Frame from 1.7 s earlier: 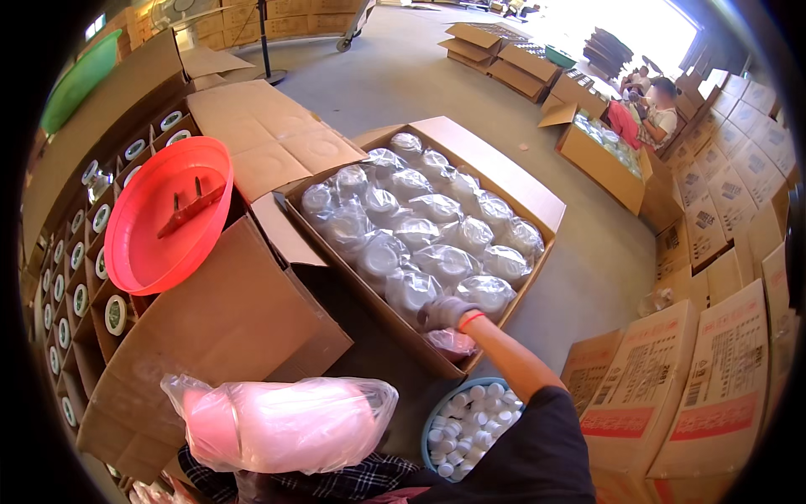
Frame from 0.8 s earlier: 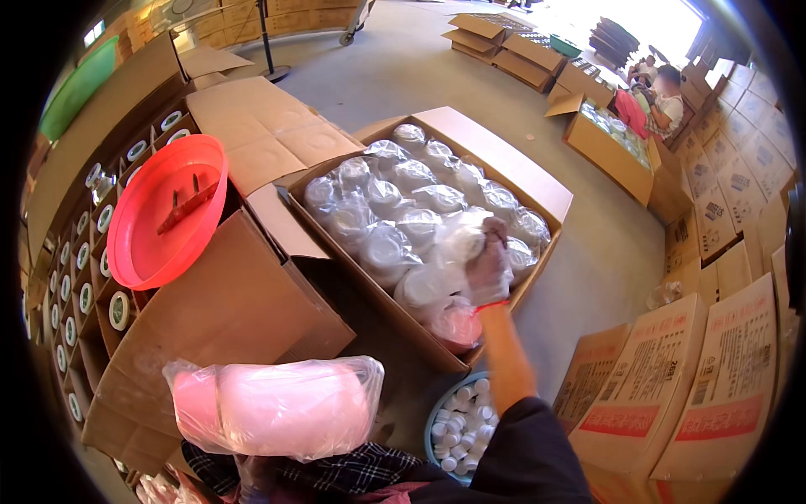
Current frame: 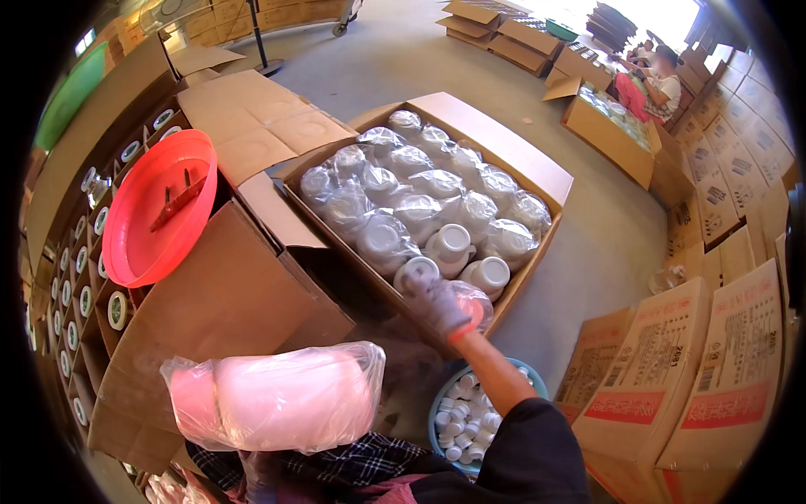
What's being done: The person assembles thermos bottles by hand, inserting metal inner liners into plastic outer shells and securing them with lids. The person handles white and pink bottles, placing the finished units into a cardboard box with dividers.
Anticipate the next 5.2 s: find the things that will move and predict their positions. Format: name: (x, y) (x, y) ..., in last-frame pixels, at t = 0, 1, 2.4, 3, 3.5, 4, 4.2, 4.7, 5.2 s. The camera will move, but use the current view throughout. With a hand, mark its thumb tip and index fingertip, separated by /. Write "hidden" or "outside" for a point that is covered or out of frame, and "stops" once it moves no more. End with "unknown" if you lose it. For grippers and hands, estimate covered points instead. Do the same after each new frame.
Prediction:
bagged pink thermos: (277, 401) (435, 261) hidden hidden hidden (258, 410) stops
white thermos shell with handle: (419, 300) (532, 282) (144, 460) (204, 477) outside outside outside outside outside
white cup lid: (419, 276) (562, 351) hidden (77, 249) (116, 233) stops
white thermos base with black plug: hidden (513, 229) (111, 441) (171, 442) (228, 501) (224, 497) (218, 494) (205, 501) (139, 470)
left hand: (263, 440)/(249, 411) (394, 270)/(392, 263) (150, 419)/(139, 401) (145, 433)/(169, 442) (222, 455)/(242, 449) (212, 475)/(217, 460) (207, 502)/(215, 479) outside/(220, 462) (187, 503)/(144, 455)
right hand: (401, 309)/(402, 292) (587, 344)/(568, 327) outside (106, 254)/(69, 210) outside/(223, 499) (277, 493)/(246, 473) (277, 474)/(245, 441) outside/(222, 455) (153, 466)/(129, 431)

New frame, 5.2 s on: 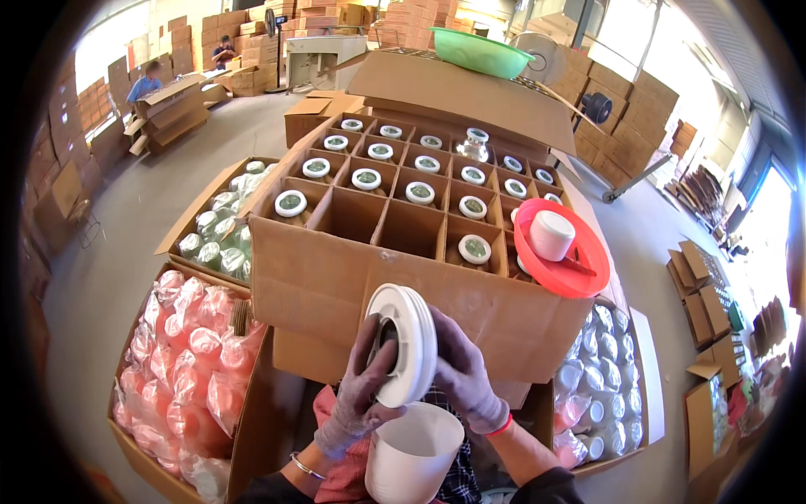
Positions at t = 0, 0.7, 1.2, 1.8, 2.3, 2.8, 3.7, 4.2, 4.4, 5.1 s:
white thermos shell with handle: (413, 456) (413, 456) (413, 456) (413, 456) (396, 471) (350, 465) (412, 428) (413, 463) (422, 460) (422, 460)
white thermos base with black plug: (401, 344) (465, 220) (465, 220) (465, 220) (465, 220) (465, 220) (465, 220) (461, 218) (452, 209) (405, 334)
silver thermos liner: (291, 205) (288, 203) (301, 201) (412, 388) (375, 451) (375, 457) (386, 401) (414, 446) stops
left hand: (409, 407)/(395, 337) (403, 376)/(409, 365) (279, 279)/(304, 259) (386, 369)/(389, 336) (357, 471)/(383, 435) (363, 488)/(348, 430) (372, 426)/(392, 384) (410, 455)/(402, 434) (405, 417)/(412, 397) (362, 330)/(399, 312)
right hand: (417, 357)/(415, 314) (286, 214)/(282, 189) (338, 228)/(335, 160) (478, 422)/(457, 385) (399, 495)/(405, 446) (379, 491)/(377, 421) (419, 475)/(436, 450) (462, 226)/(462, 191) (450, 225)/(442, 190) (416, 362)/(421, 317)

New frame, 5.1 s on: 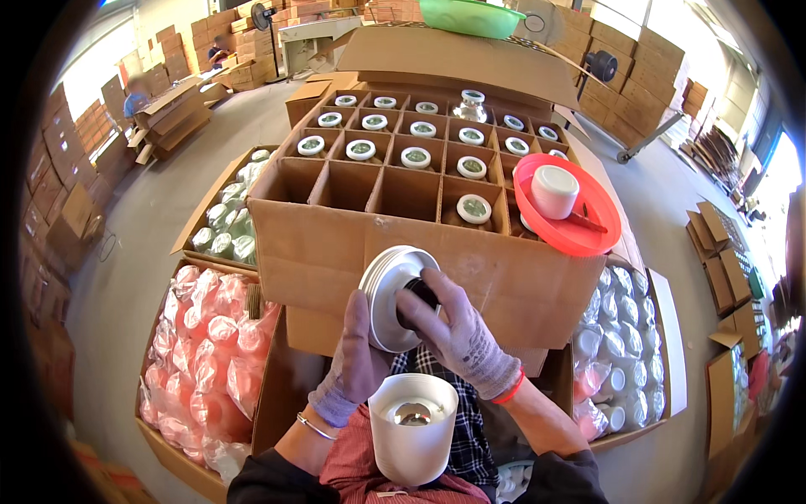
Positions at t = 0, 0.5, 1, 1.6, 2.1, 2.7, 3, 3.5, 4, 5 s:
white thermos shell with handle: (413, 432) (413, 432) (417, 436) (446, 462) (459, 454) (469, 437) (474, 423) (456, 423) (425, 427) (422, 397)
white thermos base with black plug: (401, 299) (407, 379) (414, 405) (490, 469) (495, 455) (509, 418) (513, 420) (491, 399) (464, 396) (436, 351)
left hand: (353, 296)/(395, 277) (398, 418)/(418, 377) (396, 440)/(425, 401) (404, 433)/(408, 440) (411, 449)/(426, 430) (415, 402)/(425, 397) (433, 419)/(440, 401) (407, 392)/(418, 384) (401, 396)/(406, 384) (375, 360)/(381, 343)
right hand: (417, 328)/(415, 280) (462, 348)/(449, 348) (425, 383)/(402, 375) (495, 467)/(494, 435) (486, 451)/(476, 420) (516, 416)/(503, 374) (515, 379)/(492, 367) (544, 441)/(510, 350) (493, 426)/(475, 405) (581, 217)/(580, 212)

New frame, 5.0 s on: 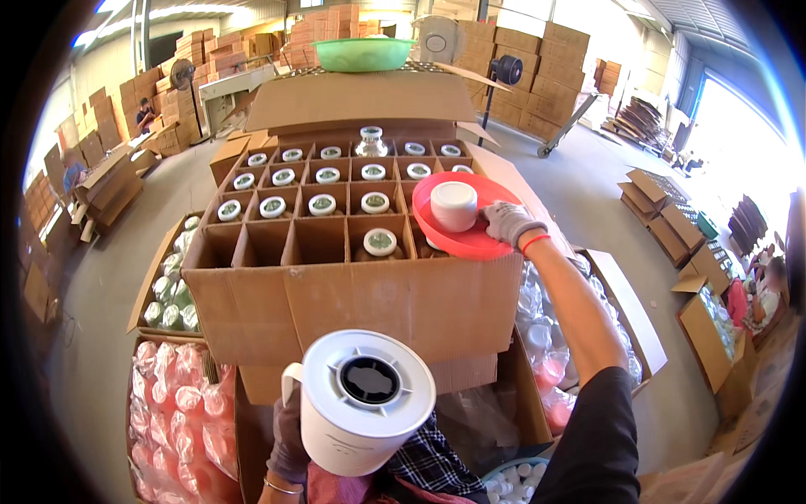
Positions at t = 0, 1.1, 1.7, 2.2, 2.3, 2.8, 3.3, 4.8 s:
white thermos shell with handle: (355, 422) (375, 433) (349, 427) (371, 423) (369, 415) (301, 344) (348, 459) (308, 389)
white thermos base with black plug: (369, 381) (428, 416) (384, 403) (417, 392) (415, 388) (266, 265) hidden hidden
red two-pronged wrench: (486, 219) (439, 398) (448, 403) (447, 388) (444, 386) (489, 211) hidden (482, 235)
left hand: (318, 400)/(320, 384) (325, 403)/(342, 405) (299, 393)/(318, 398) (318, 397)/(332, 397) (313, 402)/(321, 390) (332, 412)/(299, 383) (363, 476)/(353, 444) (339, 439)/(327, 431)
right hand: (489, 224)/(487, 219) (436, 413)/(434, 400) (431, 407)/(415, 402) (426, 407)/(437, 388) (423, 392)/(435, 378) (491, 220)/(496, 207) (514, 478)/(524, 469) (380, 367)/(385, 336)

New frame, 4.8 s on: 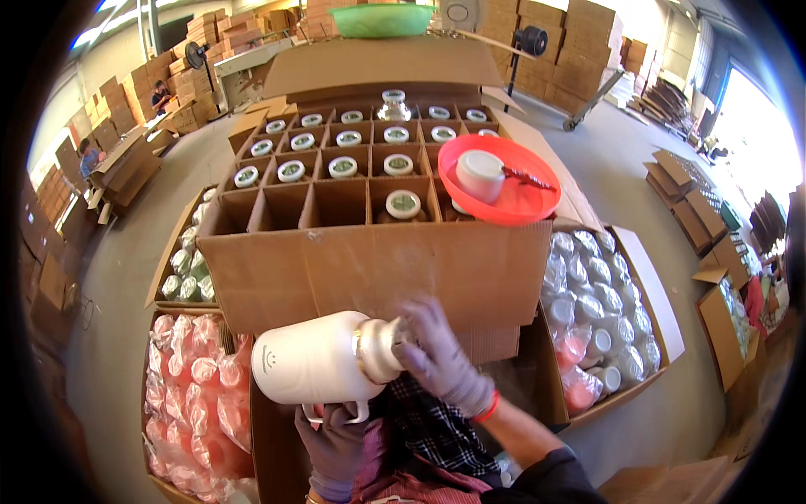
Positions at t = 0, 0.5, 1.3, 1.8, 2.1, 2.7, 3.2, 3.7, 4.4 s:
white thermos shell with handle: (321, 359) (276, 320) (355, 413) (401, 430) (393, 460) (397, 447) (399, 454) stops
white cup lid: (480, 175) (434, 147) (381, 311) (388, 360) (353, 379) (382, 396) stops
white thermos stopper: (405, 343) (332, 282) hidden hidden hidden hidden hidden hidden hidden
clear plastic bag: hidden hidden (202, 455) (202, 455) (202, 455) (194, 457) (183, 397) (307, 284) (364, 352)
left hand: (352, 413)/(340, 405) (293, 372)/(300, 370) (327, 397)/(336, 384) (355, 420)/(360, 394) (369, 420)/(374, 403) (223, 445)/(212, 445) (183, 375)/(190, 367) (307, 361)/(267, 299) (346, 426)/(344, 400)
right hand: (396, 337)/(403, 302) (428, 181)/(446, 121) (407, 290)/(360, 268) (395, 354)/(373, 339) (375, 370)/(342, 359) (374, 382)/(365, 370) (267, 377)/(263, 357) (387, 173)/(354, 182) (443, 399)/(443, 381)

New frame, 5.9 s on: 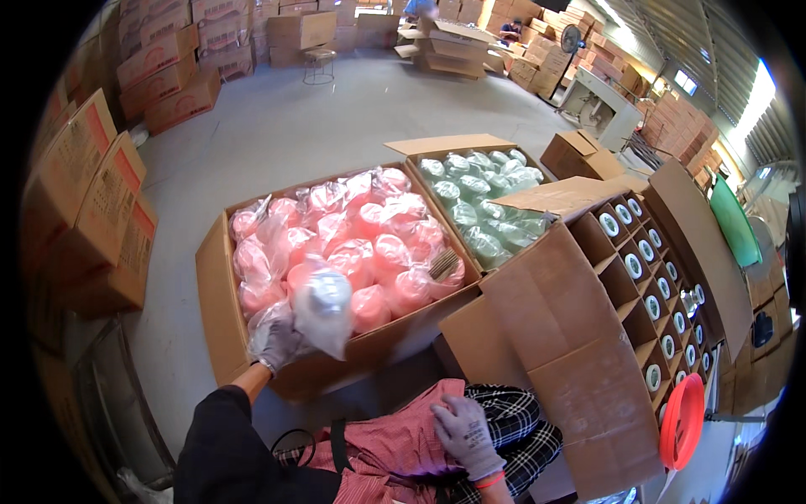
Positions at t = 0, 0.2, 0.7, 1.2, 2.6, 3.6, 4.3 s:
white thermos shell with handle: (315, 318) (318, 328) (311, 338) (316, 332) stops
white cup lid: (326, 295) (327, 307) (316, 322) stops
clear plastic bag: (324, 309) (324, 315) (316, 328) stops
pink thermos shell: (302, 278) (302, 278) (302, 278) (302, 278) (507, 337) (470, 496) (493, 484)
pink cup lid: (300, 273) (300, 273) (300, 273) (303, 250) (702, 410) stops
pink thermos base with black plug: hidden hidden hidden hidden (585, 341) (514, 494) (539, 461)
left hand: (298, 324)/(299, 316) (311, 336)/(309, 333) (308, 345)/(303, 343) (307, 273)/(301, 233) (416, 319)/(414, 282) (505, 435)/(507, 444) (548, 422)/(528, 434)
right hand: (433, 423)/(433, 408) (456, 417)/(458, 404) (458, 418)/(462, 408) (454, 413)/(461, 401) (600, 420)/(610, 385) (533, 500)/(539, 489) outside/(550, 484)

